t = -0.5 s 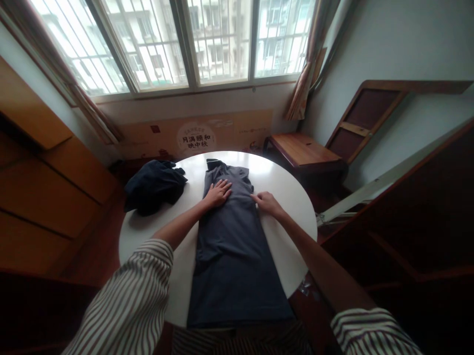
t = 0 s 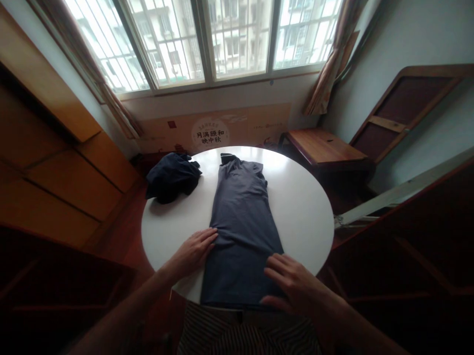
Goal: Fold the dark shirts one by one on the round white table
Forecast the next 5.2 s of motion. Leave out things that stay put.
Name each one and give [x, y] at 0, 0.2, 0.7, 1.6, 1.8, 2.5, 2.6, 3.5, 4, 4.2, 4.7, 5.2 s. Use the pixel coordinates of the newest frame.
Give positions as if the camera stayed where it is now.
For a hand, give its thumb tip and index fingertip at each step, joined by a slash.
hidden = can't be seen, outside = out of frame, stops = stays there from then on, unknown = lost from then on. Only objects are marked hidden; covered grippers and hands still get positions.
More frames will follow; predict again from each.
dark gray polo shirt: [242, 221] [244, 221] [244, 222] [244, 220] [244, 220] [241, 221] [241, 222] [242, 202] [243, 204] [243, 203] [242, 184] [243, 195]
left hand: [214, 245]/[222, 237] [208, 220]/[213, 215] [219, 191]/[217, 192] [231, 207]/[233, 201] [235, 228]/[237, 212] [206, 308]/[225, 291] [206, 300]/[221, 294] [216, 167]/[217, 176] unknown
right hand: [261, 298]/[262, 279] [243, 322]/[236, 290] [214, 312]/[210, 291] [264, 260]/[258, 249] [268, 292]/[256, 256] [295, 288]/[279, 273] [294, 287]/[278, 274] [257, 169]/[259, 174] [253, 181]/[261, 177] [253, 183]/[259, 178] [252, 163]/[255, 160] [279, 204]/[263, 201]

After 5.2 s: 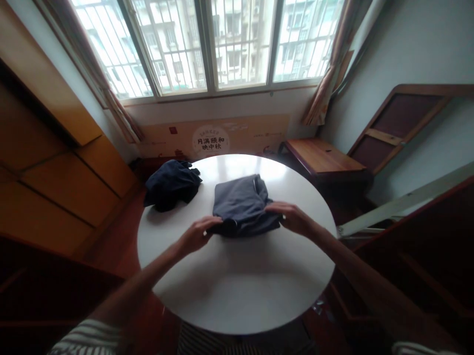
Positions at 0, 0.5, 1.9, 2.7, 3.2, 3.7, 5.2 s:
dark gray polo shirt: [244, 206] [242, 217] [242, 223] [243, 221] [243, 218] [244, 223] [245, 222]
left hand: [212, 229]/[223, 222] [226, 246]/[228, 243] [261, 216]/[256, 219] [268, 218]/[260, 222] [266, 237]/[263, 238] [241, 228]/[238, 232] [213, 192]/[218, 189]
right hand: [281, 217]/[264, 213] [256, 241]/[249, 236] [267, 199]/[259, 194] [254, 195]/[255, 199] [252, 194]/[253, 187] [237, 200]/[236, 192] [216, 230]/[215, 233]

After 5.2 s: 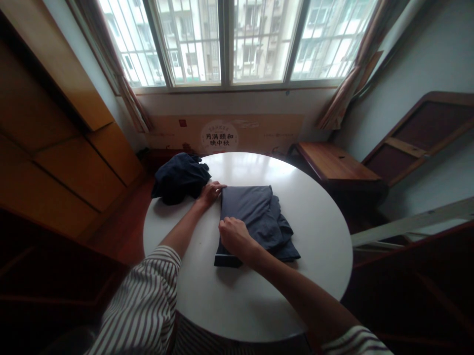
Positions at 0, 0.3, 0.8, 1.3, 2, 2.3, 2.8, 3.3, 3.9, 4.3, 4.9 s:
left hand: [221, 189]/[226, 186] [221, 188]/[225, 186] [233, 185]/[237, 182] [242, 200]/[240, 190] [279, 249]/[274, 249] [282, 244]/[278, 244] [277, 217]/[270, 224] [272, 195]/[270, 196] [278, 250]/[274, 246] [287, 255]/[281, 253] [226, 224]/[221, 234]
right hand: [224, 229]/[222, 231] [223, 233]/[221, 235] [267, 204]/[270, 204] [271, 215]/[274, 219] [267, 202]/[269, 206] [274, 194]/[271, 188] [270, 196]/[266, 190] [272, 190]/[269, 184] [265, 191]/[268, 184] [270, 191]/[267, 185] [228, 185]/[232, 186]

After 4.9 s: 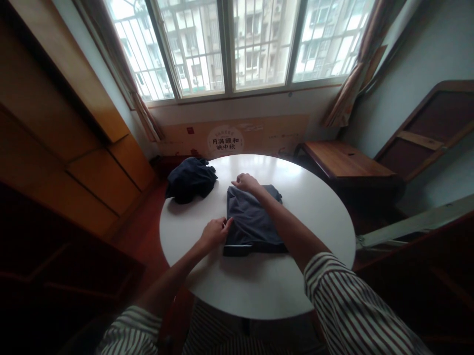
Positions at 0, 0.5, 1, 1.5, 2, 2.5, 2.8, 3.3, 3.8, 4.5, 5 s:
left hand: [233, 220]/[228, 229] [234, 224]/[234, 233] [239, 214]/[241, 216] [236, 202]/[236, 195] [241, 192]/[242, 186] [275, 197]/[274, 188] [270, 193]/[268, 186] [236, 190]/[236, 185] [232, 194]/[230, 189] [232, 197]/[231, 191] [232, 197]/[232, 191]
right hand: [233, 185]/[238, 185] [227, 190]/[229, 188] [245, 193]/[245, 190] [261, 206]/[266, 194] [227, 250]/[224, 232] [228, 264]/[224, 230] [227, 258]/[226, 227] [226, 262]/[230, 223] [271, 207]/[277, 210] [277, 211]/[277, 215] [271, 196]/[276, 203]

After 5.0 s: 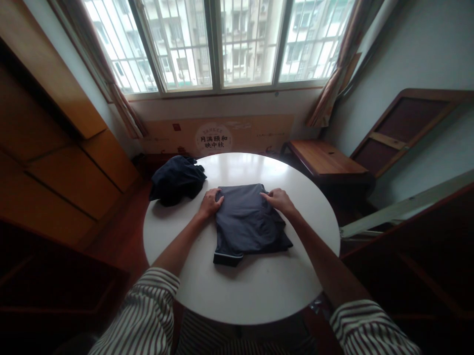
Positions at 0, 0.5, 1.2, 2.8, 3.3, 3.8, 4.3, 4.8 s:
left hand: [222, 197]/[222, 191] [222, 197]/[222, 192] [221, 197]/[222, 192] [221, 197]/[222, 193] [218, 197]/[221, 192] [217, 244]/[234, 249] [224, 248]/[226, 250] [221, 224]/[214, 234]
right hand: [262, 195]/[266, 201] [263, 191]/[265, 200] [260, 211]/[276, 214] [265, 224]/[278, 224] [265, 221]/[277, 223] [276, 256]/[264, 237] [278, 258]/[266, 250] [275, 258]/[265, 229]

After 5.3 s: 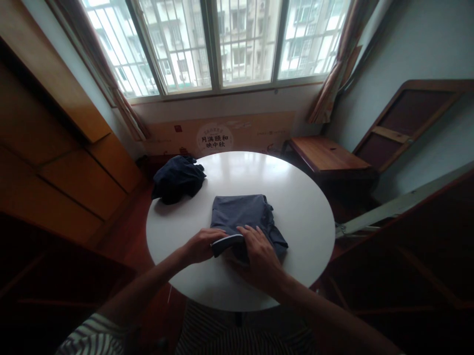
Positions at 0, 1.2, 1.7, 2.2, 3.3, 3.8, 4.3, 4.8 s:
dark gray polo shirt: [244, 225] [243, 207] [244, 210] [244, 210] [244, 229] stops
left hand: [225, 245]/[232, 242] [224, 191]/[220, 198] unknown
right hand: [232, 256]/[233, 229] [264, 193]/[261, 192] [263, 197]/[258, 193] [256, 208]/[258, 200] [245, 220]/[244, 207] [275, 207]/[273, 203] [268, 208]/[268, 211] [261, 204]/[264, 209]

